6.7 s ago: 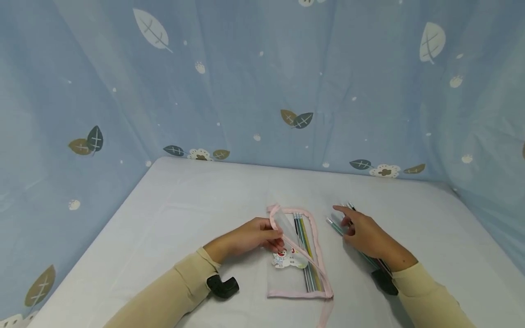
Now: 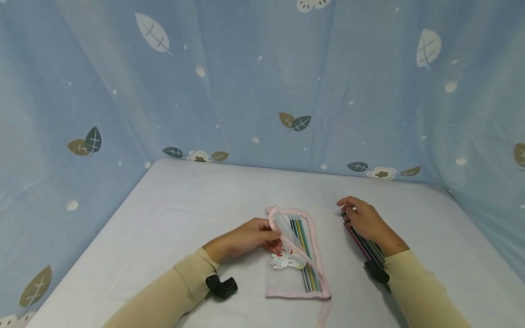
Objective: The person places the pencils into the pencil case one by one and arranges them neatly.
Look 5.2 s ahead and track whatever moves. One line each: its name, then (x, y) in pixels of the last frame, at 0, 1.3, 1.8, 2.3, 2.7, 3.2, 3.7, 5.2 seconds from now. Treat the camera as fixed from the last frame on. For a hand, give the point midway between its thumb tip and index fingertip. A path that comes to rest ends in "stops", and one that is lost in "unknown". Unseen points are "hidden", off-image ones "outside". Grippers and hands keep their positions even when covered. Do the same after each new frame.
red pencil: (357, 241) (355, 246) (355, 242) (352, 234) (351, 230) (346, 227) (341, 231) (320, 238)
right hand: (342, 207) (334, 222) (334, 216) (334, 205) (339, 197) (343, 189) (338, 191) (317, 207)

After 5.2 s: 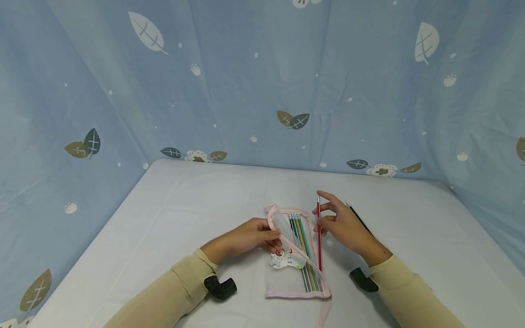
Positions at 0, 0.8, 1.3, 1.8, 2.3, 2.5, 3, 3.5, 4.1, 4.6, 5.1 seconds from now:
red pencil: (319, 238) (316, 242) (313, 245) (313, 250) (312, 251) (311, 251) stops
right hand: (316, 206) (310, 214) (305, 230) (304, 238) (303, 242) (301, 243) (301, 247) (303, 242) (319, 221) (337, 205) (344, 203)

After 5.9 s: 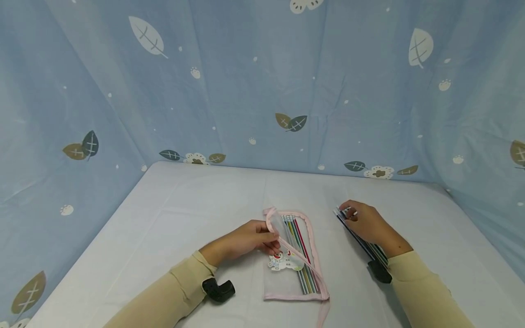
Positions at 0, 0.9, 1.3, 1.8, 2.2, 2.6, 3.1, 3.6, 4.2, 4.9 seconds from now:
dark navy striped pencil: (358, 241) (355, 242) (353, 234) (349, 226) (345, 222) (335, 225) (323, 228) (315, 234) (312, 241) (311, 251)
right hand: (342, 218) (337, 222) (336, 212) (335, 201) (338, 191) (331, 194) (322, 199) (313, 208) (307, 217) (301, 229)

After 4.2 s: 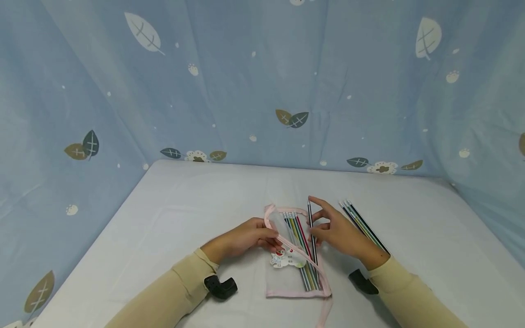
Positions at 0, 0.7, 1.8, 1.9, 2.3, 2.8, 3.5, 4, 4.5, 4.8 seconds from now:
dark navy striped pencil: (313, 239) (312, 249) (306, 251) stops
right hand: (308, 215) (303, 226) (299, 239) (298, 240) (298, 240) (306, 230) (329, 213) (343, 203) (348, 204) (343, 211)

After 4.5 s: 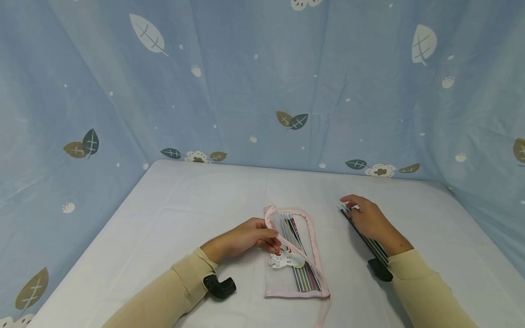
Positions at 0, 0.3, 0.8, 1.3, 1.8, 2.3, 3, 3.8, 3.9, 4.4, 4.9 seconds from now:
dark navy striped pencil: (361, 237) (359, 238) (355, 240) (356, 236) (355, 228) (347, 222) (331, 220) (319, 228) (318, 229) (314, 236) (312, 241)
right hand: (346, 205) (342, 212) (339, 219) (339, 213) (341, 200) (343, 192) (334, 190) (319, 201) (318, 203) (312, 211) (304, 226)

